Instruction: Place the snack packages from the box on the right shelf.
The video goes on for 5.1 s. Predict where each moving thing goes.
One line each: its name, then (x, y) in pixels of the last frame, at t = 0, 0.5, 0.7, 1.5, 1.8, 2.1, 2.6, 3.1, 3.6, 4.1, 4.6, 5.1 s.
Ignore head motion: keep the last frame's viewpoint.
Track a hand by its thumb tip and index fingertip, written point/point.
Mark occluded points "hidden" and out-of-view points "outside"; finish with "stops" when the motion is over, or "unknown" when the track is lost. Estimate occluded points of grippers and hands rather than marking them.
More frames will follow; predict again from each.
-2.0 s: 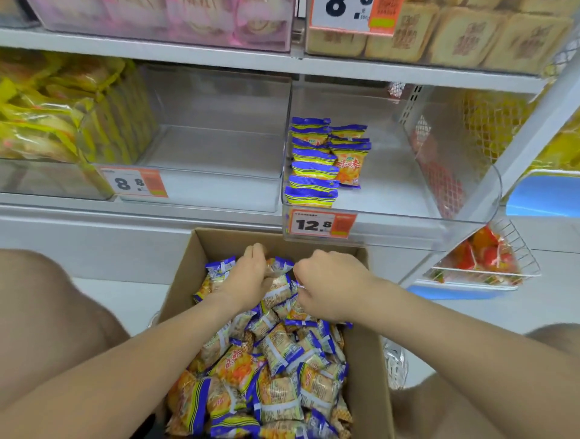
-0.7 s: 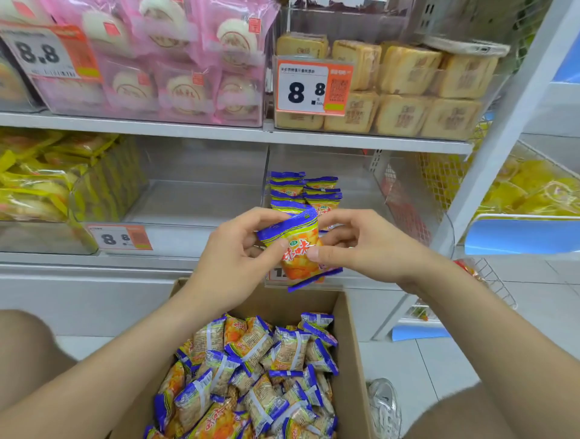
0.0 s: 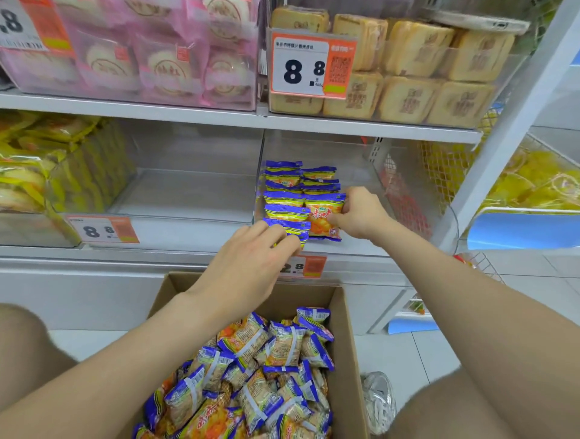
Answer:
orange snack packet with blue edges: hidden hidden hidden (305, 348) (308, 292) (314, 235) (330, 231) (323, 231) stops
orange snack packet with blue edges: hidden hidden hidden hidden hidden hidden hidden hidden hidden hidden (290, 298) (347, 192)
left hand: (276, 263)/(292, 252) (267, 282)/(276, 272) (264, 334)/(266, 330) (301, 335)/(283, 332) (292, 264)/(296, 263) (297, 245)/(283, 239) (296, 274)/(313, 256) (285, 273)/(304, 262) (221, 354)/(242, 334) (228, 348)/(256, 331) (274, 267)/(276, 287) (282, 252)/(290, 235)
right hand: (331, 218)/(338, 209) (339, 205)/(331, 200) (300, 299)/(290, 307) (325, 334)/(315, 307) (314, 286)/(308, 262) (323, 233)/(320, 205) (336, 234)/(334, 211) (337, 226)/(339, 222) (271, 362)/(274, 361) (287, 346)/(280, 337) (284, 299)/(292, 274) (344, 194)/(352, 181)

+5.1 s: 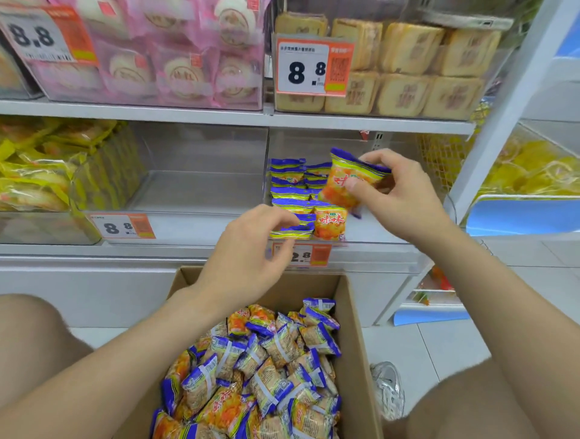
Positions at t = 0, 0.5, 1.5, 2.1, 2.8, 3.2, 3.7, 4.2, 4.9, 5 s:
orange snack packet with blue edges: (349, 181) (331, 227) (336, 241) stops
orange snack packet with blue edges: hidden hidden hidden hidden hidden (293, 304) (353, 197) (335, 222) (330, 224) (330, 224)
left hand: (291, 239)/(297, 223) (301, 257)/(317, 236) (231, 332)/(252, 310) (231, 341)/(229, 322) (224, 334)/(248, 322) (288, 308)/(296, 287) (289, 239)/(301, 218) (299, 253)/(313, 232) (285, 259)/(301, 250) (287, 274)/(292, 269)
right hand: (346, 184)/(354, 172) (334, 230)/(339, 216) (293, 327)/(299, 326) (295, 328)/(295, 326) (303, 324)/(298, 319) (306, 308)/(309, 288) (350, 197)/(360, 184) (335, 227)/(347, 217) (348, 206)/(357, 207) (343, 223)/(335, 225)

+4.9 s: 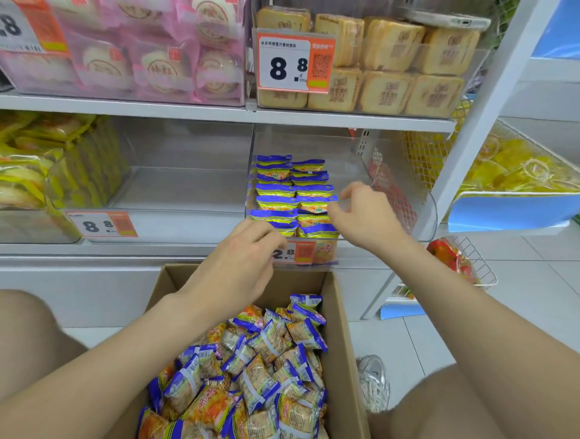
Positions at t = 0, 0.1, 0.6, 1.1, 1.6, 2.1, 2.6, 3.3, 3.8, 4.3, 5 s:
orange snack packet with blue edges: hidden hidden hidden (264, 324) (297, 289) (311, 198) (360, 179) (339, 175) (342, 164) stops
orange snack packet with blue edges: hidden hidden hidden (240, 350) (254, 319) (297, 269) (304, 223) (318, 220) (332, 182) (326, 178) (348, 189)
left hand: (269, 256)/(284, 247) (271, 271)/(276, 266) (200, 371)/(220, 347) (256, 323)/(263, 311) (267, 298)/(276, 272) (294, 225)/(282, 189) (307, 184)/(301, 198) (317, 182)/(309, 194) (319, 162)/(321, 153) (309, 180)/(303, 167) (325, 222)/(317, 202)
right hand: (332, 203)/(341, 204) (326, 220)/(318, 221) (289, 359)/(286, 359) (281, 311)/(286, 295) (293, 286)/(293, 262) (304, 212)/(313, 198) (361, 186)/(379, 171) (352, 179)/(352, 176) (341, 171)/(331, 186) (331, 186)/(330, 163) (352, 191)/(346, 175)

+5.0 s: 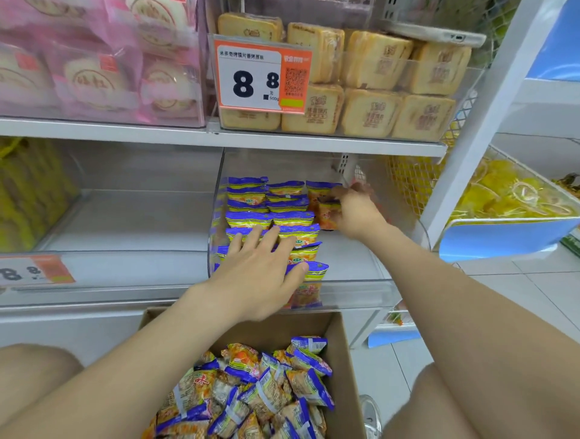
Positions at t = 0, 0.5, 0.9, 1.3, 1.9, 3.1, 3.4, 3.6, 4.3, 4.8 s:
orange snack packet with blue edges: (330, 214) (324, 208) stops
orange snack packet with blue edges: hidden hidden hidden hidden hidden (339, 211) (327, 226) (325, 222) (327, 226) (327, 226)
left hand: (305, 261)/(295, 233) (304, 264)/(295, 244) (279, 269)/(277, 266) (199, 432)/(205, 422) outside (294, 255)/(289, 236) (287, 255)/(285, 247) (288, 254)/(286, 247) outside outside
right hand: (335, 216)/(328, 198) (322, 215)/(334, 186) (311, 217)/(310, 221) (270, 417)/(279, 419) (263, 411)/(261, 416) (357, 214)/(359, 211) (331, 228)/(340, 227) (333, 223)/(346, 219) outside (271, 433)/outside

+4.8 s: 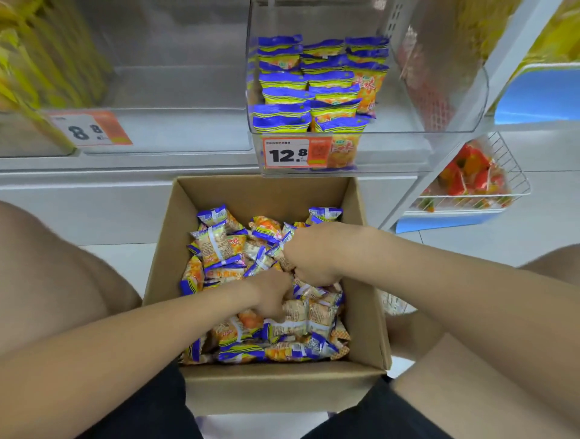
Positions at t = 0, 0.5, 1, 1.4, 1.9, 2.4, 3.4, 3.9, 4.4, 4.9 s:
orange snack packet with blue edges: (290, 319) (313, 165) (386, 23) (380, 88) (370, 93) (377, 97) (385, 74) stops
orange snack packet with blue edges: hidden hidden hidden hidden hidden hidden hidden hidden (331, 207) (394, 49)
left hand: (281, 318)/(273, 308) (295, 137)/(303, 176) (304, 119)/(312, 103) (329, 133)/(333, 129) (328, 142)/(330, 134) (328, 145)/(331, 133) (302, 195)/(304, 190) (267, 302)/(285, 279) (328, 231)/(332, 189) (336, 125)/(359, 38)
right hand: (308, 261)/(311, 262) (307, 189)/(314, 142) (387, 42)/(398, 20) (380, 96)/(400, 71) (366, 104)/(364, 60) (381, 96)/(370, 64) (353, 114)/(343, 109) (323, 239)/(324, 241) (354, 163)/(342, 162) (375, 76)/(399, 41)

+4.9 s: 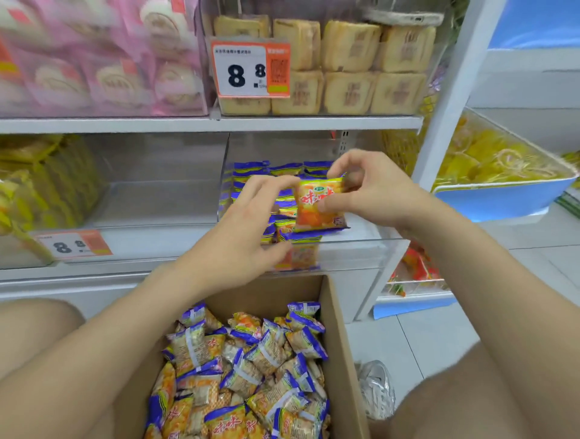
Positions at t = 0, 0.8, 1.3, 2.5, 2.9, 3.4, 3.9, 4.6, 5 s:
orange snack packet with blue edges: (319, 204) (328, 213) hidden (329, 213) stops
orange snack packet with blue edges: hidden hidden hidden (291, 304) (328, 200) (332, 224) (328, 232) stops
orange snack packet with blue edges: hidden hidden hidden hidden hidden hidden hidden (289, 403) (300, 327)
left hand: (290, 244)/(301, 185) (300, 246)/(291, 233) (282, 264)/(272, 261) (299, 309)/(294, 285) (290, 229)/(289, 197) (292, 266)/(303, 232) (274, 338)/(270, 336) (287, 424)/(282, 393) (301, 323)/(300, 305)
right hand: (317, 208)/(331, 184) (340, 216)/(327, 195) (317, 220)/(306, 219) (305, 307)/(314, 285) (333, 207)/(341, 184) (339, 228)/(332, 211) (291, 286)/(285, 291) (297, 342)/(299, 342) (306, 313)/(291, 287)

